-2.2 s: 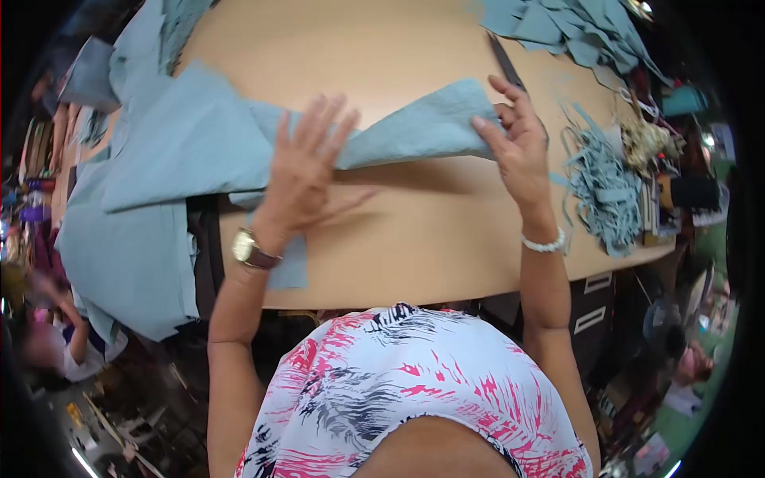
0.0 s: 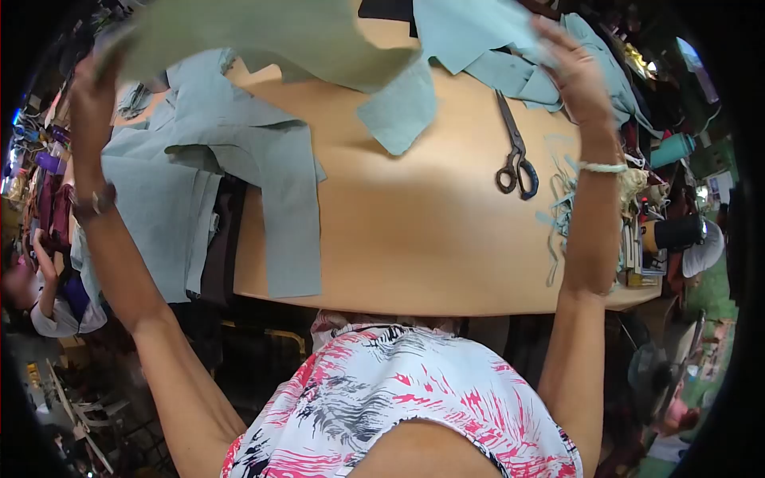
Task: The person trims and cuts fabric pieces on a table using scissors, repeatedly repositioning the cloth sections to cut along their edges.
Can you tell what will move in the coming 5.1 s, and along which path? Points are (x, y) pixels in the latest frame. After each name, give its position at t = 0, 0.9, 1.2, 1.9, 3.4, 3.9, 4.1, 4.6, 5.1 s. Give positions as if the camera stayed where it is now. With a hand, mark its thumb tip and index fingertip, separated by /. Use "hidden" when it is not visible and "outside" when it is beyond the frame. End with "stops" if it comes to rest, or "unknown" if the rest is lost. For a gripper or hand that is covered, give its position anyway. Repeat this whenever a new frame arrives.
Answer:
large dark tailor's scissors: (516, 146) (516, 146) (516, 146) (532, 201) (497, 283) (497, 289) (496, 291) (495, 280) (494, 280)
large teal fabric panel: (299, 42) (274, 182) (276, 179) (288, 190) (307, 188) (309, 187) (311, 188) stops
left hand: (118, 56)/(134, 34) (456, 421)/(516, 428) (453, 407)/(490, 425) (458, 238)/(465, 224) (472, 247)/(479, 236) (471, 248)/(480, 236) (472, 246)/(482, 235) (472, 254)/(482, 243) (472, 256)/(482, 245)
right hand: (538, 50)/(528, 28) (471, 199)/(465, 183) (476, 197)/(472, 179) (530, 222)/(535, 223) (488, 327)/(496, 332) (486, 331)/(498, 339) (486, 333)/(497, 341) (489, 323)/(494, 329) (489, 322)/(493, 329)

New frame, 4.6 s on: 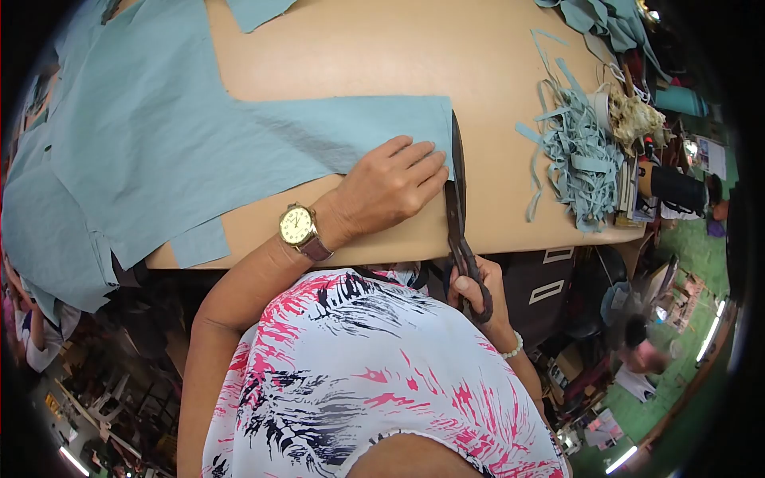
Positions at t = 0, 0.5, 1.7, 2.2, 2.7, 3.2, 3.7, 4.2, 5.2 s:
large dark tailor's scissors: (457, 227) (455, 229) (471, 219) (502, 201) (517, 55) (517, 55) (517, 55) (517, 55) (506, 129)
large teal fabric panel: (179, 131) (180, 138) (187, 113) (173, 106) (136, 84) (179, 135) (185, 105) (197, 40) (187, 65)
left hand: (424, 183)/(439, 168) (423, 187)/(439, 172) (426, 187)/(444, 177) (420, 170)/(438, 156) (202, 139)/(224, 132) (412, 231)/(420, 209) (95, 125)/(67, 134) unknown
right hand: (448, 281)/(455, 283) (448, 281)/(454, 283) (449, 275)/(460, 285) (472, 250)/(489, 265) (420, 121)/(456, 84) (525, 139)/(563, 117) outside outside (494, 135)/(505, 152)

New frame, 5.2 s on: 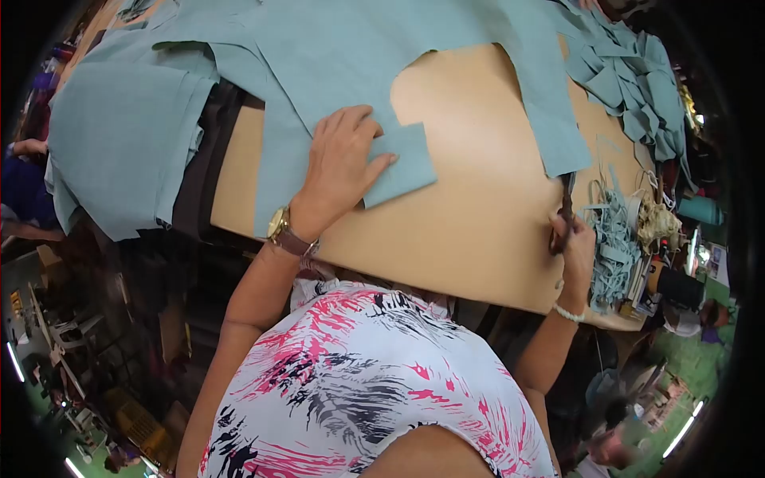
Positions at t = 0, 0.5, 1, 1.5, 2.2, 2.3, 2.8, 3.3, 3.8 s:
large dark tailor's scissors: (565, 213) (507, 307) (490, 300) (491, 283) (493, 286) (502, 276) (457, 172) (574, 119) (522, 221)
large teal fabric panel: (353, 60) (365, 116) (375, 124) (381, 64) (418, 74) (422, 59) (421, 76) (414, 74) (459, 68)
left hand: (386, 151)/(377, 129) (420, 250)/(442, 234) (404, 208)/(373, 200) (406, 44)/(376, 48) (585, 128)/(584, 107) (524, 92)/(527, 80) (368, 78)/(349, 43) (389, 65)/(365, 53) (526, 17)/outside
right hand: (554, 215)/(557, 229) (491, 347)/(506, 349) (492, 355)/(496, 351) (504, 335)/(488, 338) (505, 335)/(488, 339) (516, 330)/(498, 334) (473, 175)/(465, 213) (600, 126)/(585, 147) (512, 262)/(515, 276)

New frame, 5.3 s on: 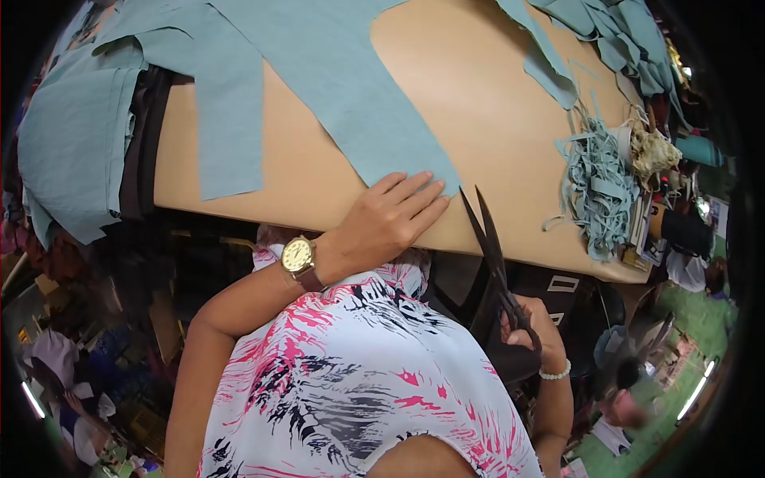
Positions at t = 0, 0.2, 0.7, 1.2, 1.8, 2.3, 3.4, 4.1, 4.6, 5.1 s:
large dark tailor's scissors: (496, 269) (495, 274) (495, 260) (488, 247) (488, 248) (490, 251) (482, 240) (481, 244) (482, 246) (475, 230)
large teal fabric panel: (335, 60) (336, 68) (341, 73) (339, 77) (340, 82) (340, 82) (347, 86) stops
left hand: (419, 218)/(442, 198) (413, 220)/(434, 200) (415, 227)/(436, 207) (416, 224)/(439, 207) (416, 223)/(439, 207) (415, 223)/(437, 207) (438, 222)/(448, 207) (438, 225)/(448, 211) (436, 227)/(445, 213) (437, 233)/(446, 221)
right hand: (501, 341)/(508, 325) (507, 350)/(511, 330) (501, 329)/(513, 313) (492, 317)/(505, 303) (490, 317)/(505, 302) (491, 313)/(508, 306) (497, 302)/(506, 296) (493, 303)/(505, 300) (490, 304)/(505, 300) (490, 294)/(497, 288)

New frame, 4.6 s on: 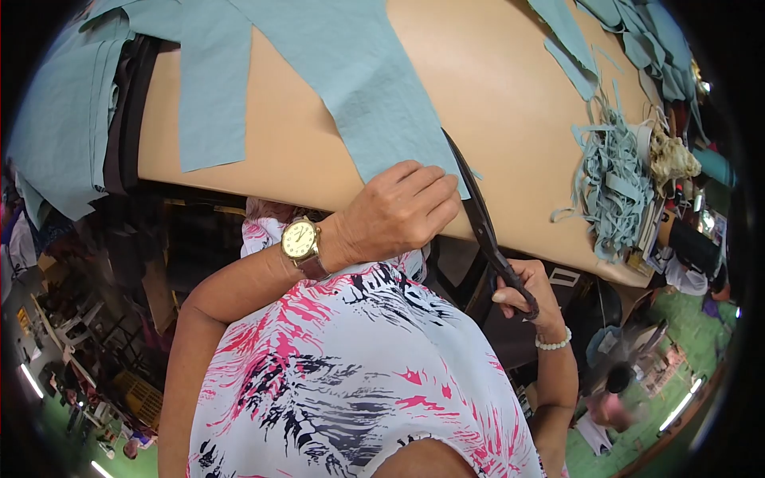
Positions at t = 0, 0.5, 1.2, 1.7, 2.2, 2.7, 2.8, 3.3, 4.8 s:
large dark tailor's scissors: (485, 233) (479, 216) (476, 218) (476, 214) (467, 190) (466, 190) (465, 193) (451, 219) (428, 240)
large teal fabric panel: (341, 54) (343, 53) (342, 58) (343, 57) (337, 56) (335, 55) (334, 54) (339, 42) (327, 46)
left hand: (437, 209)/(447, 195) (437, 216)/(448, 204) (434, 224)/(449, 210) (433, 226)/(448, 213) (430, 243)/(444, 226) (436, 238)/(448, 220) (424, 197)/(430, 168) (303, 16)/(293, 15) (372, 215)/(382, 163)
right hand: (489, 297)/(504, 294) (490, 289)/(497, 282) (483, 283)/(493, 284) (485, 283)/(490, 283) (482, 260)/(484, 265) (486, 263)/(485, 268) (488, 267)/(485, 271) (490, 283)/(477, 290) (448, 321)/(441, 316)

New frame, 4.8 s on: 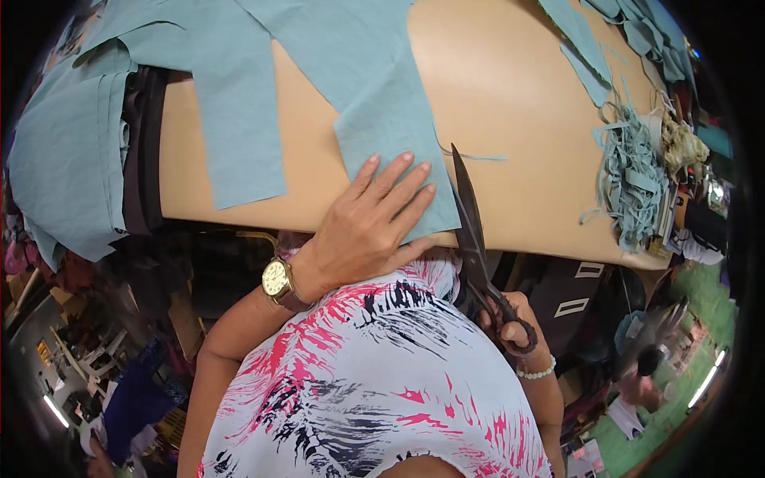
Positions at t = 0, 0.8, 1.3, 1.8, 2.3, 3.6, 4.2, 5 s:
large dark tailor's scissors: (475, 257) (506, 252) (524, 251) (524, 268) (516, 255) (518, 291) (517, 295) (519, 305)
large teal fabric panel: (359, 69) (372, 70) (378, 84) (381, 87) (380, 86) (380, 74) (387, 68) (403, 101)
left hand: (420, 239)/(428, 188) (456, 232)/(479, 215) (454, 241)/(481, 220) (455, 240)/(479, 225) (455, 247)/(480, 232) (469, 248)/(491, 230) (471, 245)/(493, 232) (476, 255)/(497, 242)
right hand: (502, 333)/(490, 327) (532, 325)/(504, 315) (562, 320)/(544, 311) (547, 338)/(540, 324) (537, 327)/(537, 310) (518, 361)/(518, 339) (516, 361)/(520, 342) (516, 370)/(526, 353)

